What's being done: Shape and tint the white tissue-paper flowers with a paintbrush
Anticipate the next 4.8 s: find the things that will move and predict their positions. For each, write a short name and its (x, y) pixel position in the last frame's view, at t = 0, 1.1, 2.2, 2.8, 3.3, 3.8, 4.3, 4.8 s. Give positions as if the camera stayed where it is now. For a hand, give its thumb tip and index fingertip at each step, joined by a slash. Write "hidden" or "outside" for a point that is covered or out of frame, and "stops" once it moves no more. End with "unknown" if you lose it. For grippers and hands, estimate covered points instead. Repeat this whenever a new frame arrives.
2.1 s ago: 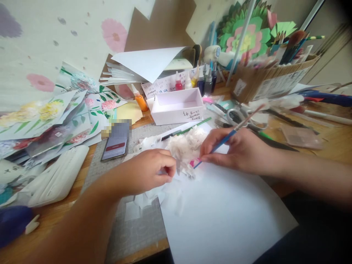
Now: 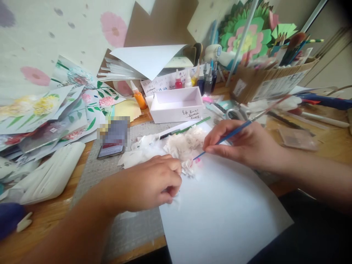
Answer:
blue-handled paintbrush: (238, 130) (232, 138) (230, 138) (229, 139) (230, 134) (217, 155) (231, 126) (226, 139)
white tissue-paper square: (176, 197) (185, 159) (189, 158) (191, 158) (191, 164) (187, 161) (190, 163) hidden
left hand: (170, 200)/(170, 200) (183, 160)/(177, 159) (184, 154)/(184, 156) (186, 156)/(184, 153) (188, 159)/(186, 159) (183, 159)/(186, 160) (183, 163)/(191, 164) (162, 168)/(167, 167)
right hand: (207, 153)/(213, 148) (206, 165)/(208, 160) (205, 163)/(207, 159) (205, 164)/(206, 160) (202, 157)/(204, 153) (197, 165)/(195, 167) (202, 148)/(208, 146) (201, 163)/(202, 159)

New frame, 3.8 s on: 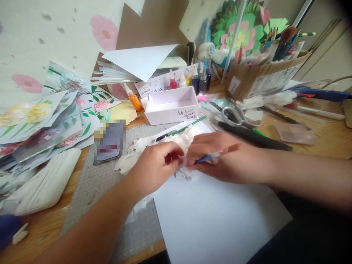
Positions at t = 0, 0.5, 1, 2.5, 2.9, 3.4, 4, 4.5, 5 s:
blue-handled paintbrush: (212, 155) (224, 125) (220, 138) (229, 137) (231, 125) (216, 142) (226, 125) (220, 139) (224, 137)
white tissue-paper square: hidden hidden (162, 173) (185, 168) (187, 163) (186, 163) (187, 165) (182, 167) hidden
left hand: (179, 161)/(183, 161) (179, 165)/(187, 165) (159, 171)/(164, 170) (185, 165)/(188, 169) (180, 163)/(190, 162) (178, 163)/(190, 163) (180, 165)/(187, 168) (174, 164)/(185, 168) (147, 178)/(160, 174)
right hand: (192, 166)/(191, 169) (197, 149)/(202, 147) (196, 165)/(197, 160) (202, 164)/(203, 159) (199, 151)/(204, 147) (195, 161)/(193, 160) (199, 149)/(203, 146) (195, 164)/(196, 159) (199, 165)/(199, 161)

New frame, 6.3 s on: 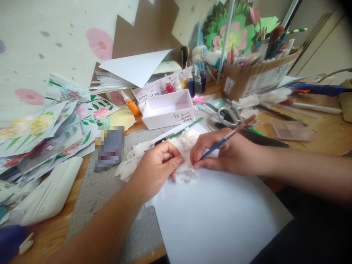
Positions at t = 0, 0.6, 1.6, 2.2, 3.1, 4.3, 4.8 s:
blue-handled paintbrush: (222, 142) (225, 135) (229, 117) (212, 137) (222, 135) (219, 139) (226, 124)
white tissue-paper square: (184, 163) (177, 159) (188, 167) (186, 167) hidden hidden hidden
white tissue-paper square: hidden hidden (193, 191) (193, 191) (193, 191) (184, 167) (187, 167)
left hand: (182, 156)/(178, 159) (172, 154)/(168, 157) (182, 160)/(180, 163) (186, 160)/(183, 165) (190, 201)/(183, 190) (177, 163)/(178, 162) (180, 159)/(180, 162)
right hand: (197, 168)/(197, 165) (199, 161)/(201, 157) (199, 144)/(205, 142) (194, 161)/(193, 160) (198, 159)/(198, 157) (197, 163)/(197, 162) (196, 152)/(202, 150)

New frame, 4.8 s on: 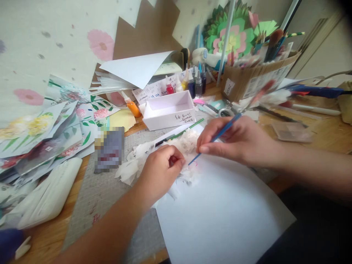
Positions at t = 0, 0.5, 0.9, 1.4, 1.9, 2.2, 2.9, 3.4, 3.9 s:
blue-handled paintbrush: (229, 125) (213, 141) (215, 138) (228, 126) (232, 127) (233, 127) (224, 138) (223, 134) (228, 133)
white tissue-paper square: hidden hidden hidden hidden (170, 181) (166, 170) (189, 172) (188, 175) hidden
left hand: (182, 160)/(182, 163) (182, 160)/(182, 163) (181, 168)/(184, 170) (171, 177)/(175, 172) (164, 178)/(164, 184) (161, 168)/(157, 174) (189, 174)/(192, 167) (182, 171)/(186, 176) (169, 166)/(168, 155)
right hand: (199, 153)/(204, 151) (192, 164)/(193, 161) (194, 157)/(197, 157) (198, 153)/(204, 151) (206, 151)/(210, 149) (208, 153)/(212, 152) (200, 162)/(201, 159) (202, 156)/(205, 154) (204, 155)/(206, 153)

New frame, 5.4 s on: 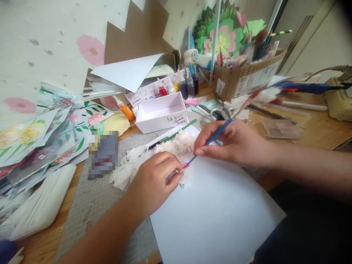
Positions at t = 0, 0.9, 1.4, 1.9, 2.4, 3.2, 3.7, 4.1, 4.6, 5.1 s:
blue-handled paintbrush: (222, 128) (214, 136) (218, 129) (213, 139) (212, 141) (214, 137) (199, 161) (214, 131) (212, 142) (212, 148)
white tissue-paper square: (185, 175) (183, 172) (179, 164) (182, 158) (180, 161) (182, 170) (180, 174) hidden hidden hidden
left hand: (178, 170)/(182, 173) (176, 163)/(178, 168) (174, 158)/(174, 163) (174, 160)/(172, 167) (174, 161)/(172, 167) (178, 167)/(175, 174) (176, 170)/(175, 173) (165, 168)/(163, 169) (155, 182)/(158, 179) (162, 181)/(165, 179)
right hand: (196, 156)/(200, 153) (192, 160)/(194, 158) (192, 154)/(196, 153) (195, 165)/(195, 163) (194, 162)/(194, 160) (192, 162)/(192, 159) (187, 172)/(185, 174) (193, 154)/(196, 153) (190, 169)/(189, 166) (190, 173)/(190, 170)

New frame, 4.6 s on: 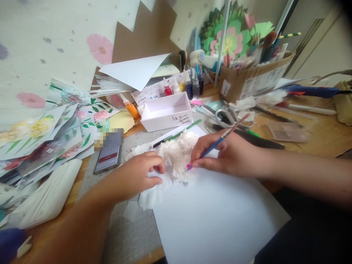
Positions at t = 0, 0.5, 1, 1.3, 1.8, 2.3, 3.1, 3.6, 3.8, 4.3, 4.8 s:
blue-handled paintbrush: (219, 141) (219, 147) (219, 145) (221, 146) (222, 147) (224, 134) (227, 131) (223, 136) (220, 140) (226, 130) (204, 146)
white tissue-paper square: hidden (161, 175) (165, 162) (169, 164) (186, 168) (188, 164) (189, 164) (186, 156) (188, 158) (189, 166) (187, 166)
left hand: (159, 179)/(162, 176) (166, 178)/(169, 176) (172, 168)/(169, 157) (173, 164)/(174, 154) (189, 160)/(187, 155) (189, 157)/(187, 153) (184, 161)/(183, 156) (181, 154)/(179, 156) (183, 156)/(182, 159) (186, 163)/(186, 165) (184, 163)/(185, 165)
right hand: (196, 166)/(195, 164) (196, 171)/(195, 168) (199, 167)/(199, 165) (200, 168)/(198, 166) (202, 168)/(200, 166) (201, 155)/(201, 155) (203, 151)/(204, 151) (200, 159)/(200, 157) (200, 163)/(199, 161) (200, 153)/(202, 152) (193, 162)/(192, 164)

